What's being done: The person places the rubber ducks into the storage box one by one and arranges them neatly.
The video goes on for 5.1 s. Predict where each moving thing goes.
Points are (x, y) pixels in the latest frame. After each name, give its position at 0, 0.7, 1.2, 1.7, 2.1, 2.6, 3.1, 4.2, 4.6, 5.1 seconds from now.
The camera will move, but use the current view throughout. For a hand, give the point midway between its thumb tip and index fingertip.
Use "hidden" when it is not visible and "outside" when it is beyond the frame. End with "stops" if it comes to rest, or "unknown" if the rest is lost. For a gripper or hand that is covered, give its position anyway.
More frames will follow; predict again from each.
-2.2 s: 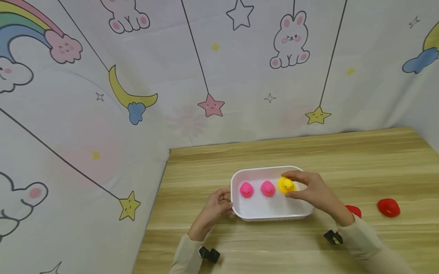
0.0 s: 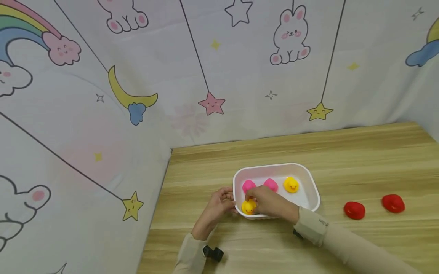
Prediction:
red rubber duck: (355, 210) (355, 210) (355, 210) (355, 210) (355, 210) (355, 209) (355, 204) (334, 192) (324, 192) (306, 192)
right hand: (245, 206) (257, 200) (280, 189) (313, 187) (339, 197) (343, 205) (342, 204) (327, 190) (316, 189) (300, 190)

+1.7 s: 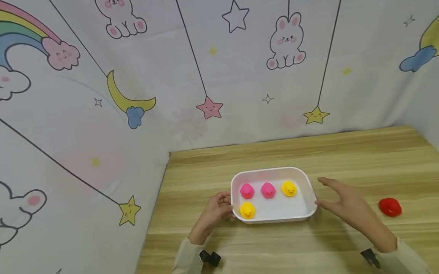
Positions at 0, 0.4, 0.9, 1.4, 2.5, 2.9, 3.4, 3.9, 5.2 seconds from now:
red rubber duck: (352, 212) (352, 212) (352, 212) (351, 207) (331, 195) (320, 195) (303, 195) (286, 196) (271, 205)
right hand: (310, 190) (336, 200) (341, 208) (339, 207) (324, 193) (313, 192) (297, 193) (280, 195) (264, 204)

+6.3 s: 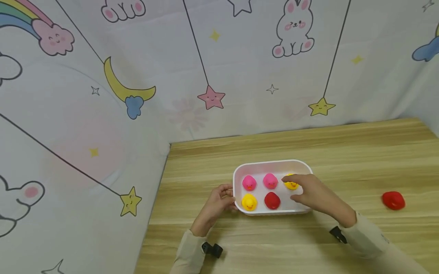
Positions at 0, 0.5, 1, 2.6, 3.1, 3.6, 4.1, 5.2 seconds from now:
red rubber duck: (393, 200) (393, 200) (393, 200) (391, 195) (386, 190) (376, 187) (365, 181) (317, 182)
right hand: (282, 189) (319, 182) (362, 183) (377, 191) (375, 186) (365, 181) (356, 176) (307, 181)

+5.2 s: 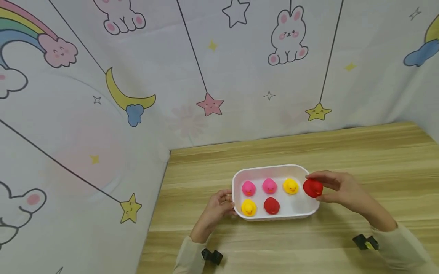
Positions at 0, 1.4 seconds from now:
red rubber duck: (313, 187) (295, 200)
right hand: (305, 186) (288, 202)

